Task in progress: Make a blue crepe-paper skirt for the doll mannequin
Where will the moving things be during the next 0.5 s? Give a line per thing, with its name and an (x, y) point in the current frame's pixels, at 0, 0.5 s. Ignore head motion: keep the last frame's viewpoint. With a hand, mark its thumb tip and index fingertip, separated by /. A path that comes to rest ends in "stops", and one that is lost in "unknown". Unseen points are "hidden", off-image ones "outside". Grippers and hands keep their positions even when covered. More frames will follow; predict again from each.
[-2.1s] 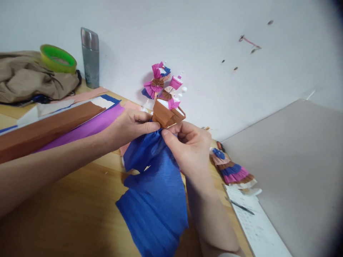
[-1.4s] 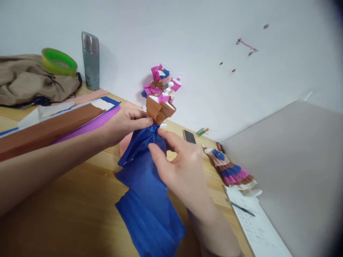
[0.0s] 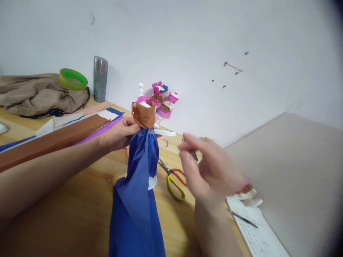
left hand: (146, 132)/(146, 129) (145, 134)/(154, 131)
right hand: (182, 156)/(179, 139) (167, 138)/(163, 131)

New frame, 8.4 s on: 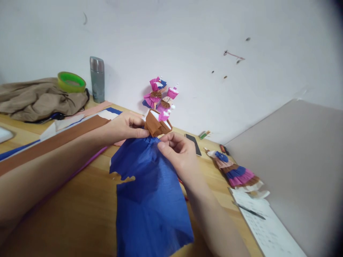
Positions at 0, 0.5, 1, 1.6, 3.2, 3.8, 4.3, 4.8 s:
doll mannequin with brown paper bodice: (157, 125) (158, 125) (158, 125) (158, 128) (147, 127) (169, 122) (185, 112) (175, 121)
blue crepe paper sheet: (150, 193) (150, 194) (149, 194) (149, 196) (134, 203) (136, 203) (139, 194) (115, 155)
left hand: (151, 135)/(151, 137) (150, 136)/(150, 138) (152, 135)/(150, 137) (153, 140)/(154, 141) (145, 139)/(152, 139) unknown
right hand: (156, 144)/(161, 145) (156, 146)/(162, 152) (157, 144)/(163, 150) (154, 144)/(160, 148) (154, 138)/(139, 129) (162, 127)/(157, 119) (174, 108)/(175, 108) (170, 121)/(168, 121)

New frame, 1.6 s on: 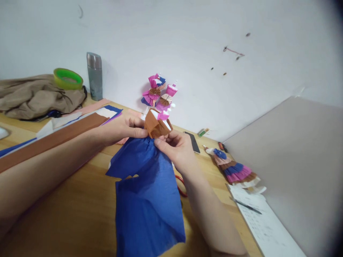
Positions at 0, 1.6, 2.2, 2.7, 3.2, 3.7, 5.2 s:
doll mannequin with brown paper bodice: (157, 125) (145, 124) (167, 118) (184, 108) (174, 118) (174, 126) (200, 154)
blue crepe paper sheet: (147, 193) (132, 200) (135, 200) (138, 191) (114, 153) (92, 156) (139, 135)
left hand: (151, 136)/(153, 138) (143, 136)/(151, 136) unknown
right hand: (153, 141)/(159, 145) (152, 135)/(138, 126) (161, 123)/(155, 115) (173, 104)/(174, 105) (169, 117)/(167, 118) (175, 135)/(162, 127) (203, 149)/(189, 147)

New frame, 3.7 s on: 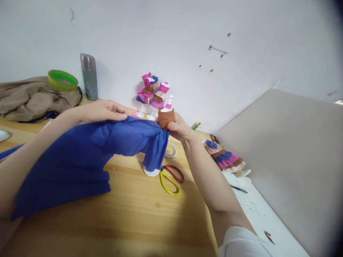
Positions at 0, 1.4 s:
doll mannequin with brown paper bodice: (167, 119) (191, 142)
blue crepe paper sheet: (96, 148) (137, 130)
left hand: (129, 122)/(132, 123) (110, 98)/(111, 98)
right hand: (168, 125)/(157, 120) (193, 137)/(182, 137)

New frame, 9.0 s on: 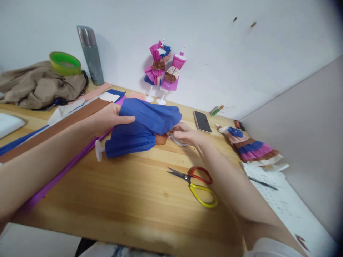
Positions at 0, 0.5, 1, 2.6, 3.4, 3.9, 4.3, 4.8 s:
doll mannequin with brown paper bodice: hidden (161, 139) (162, 143) (168, 142) (167, 144) (166, 144) stops
left hand: (139, 123)/(139, 121) (131, 135)/(129, 132) (132, 127)/(132, 126) (132, 129)/(131, 129) (128, 130)/(125, 134) (128, 135)/(122, 134) (122, 140)/(118, 141) (123, 141)/(122, 143)

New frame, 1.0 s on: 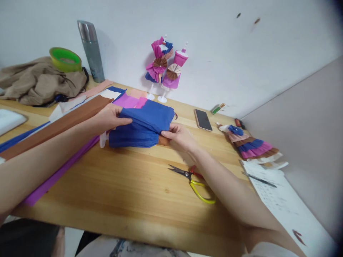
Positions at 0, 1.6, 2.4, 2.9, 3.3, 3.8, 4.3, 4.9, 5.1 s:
left hand: (133, 124)/(134, 123) (133, 126)/(133, 126) (130, 127)/(126, 131) (129, 132)/(123, 131) (123, 137)/(119, 138) (124, 138)/(123, 139) (125, 137)/(123, 134) (124, 136)/(123, 138) (125, 137)/(123, 138)
right hand: (160, 133)/(161, 133) (164, 131)/(166, 131) (162, 135)/(163, 133) (161, 135)/(163, 135) (160, 135)/(164, 138) (159, 137)/(164, 139) (160, 136)/(163, 140) (161, 136)/(164, 139) (162, 142)/(167, 142)

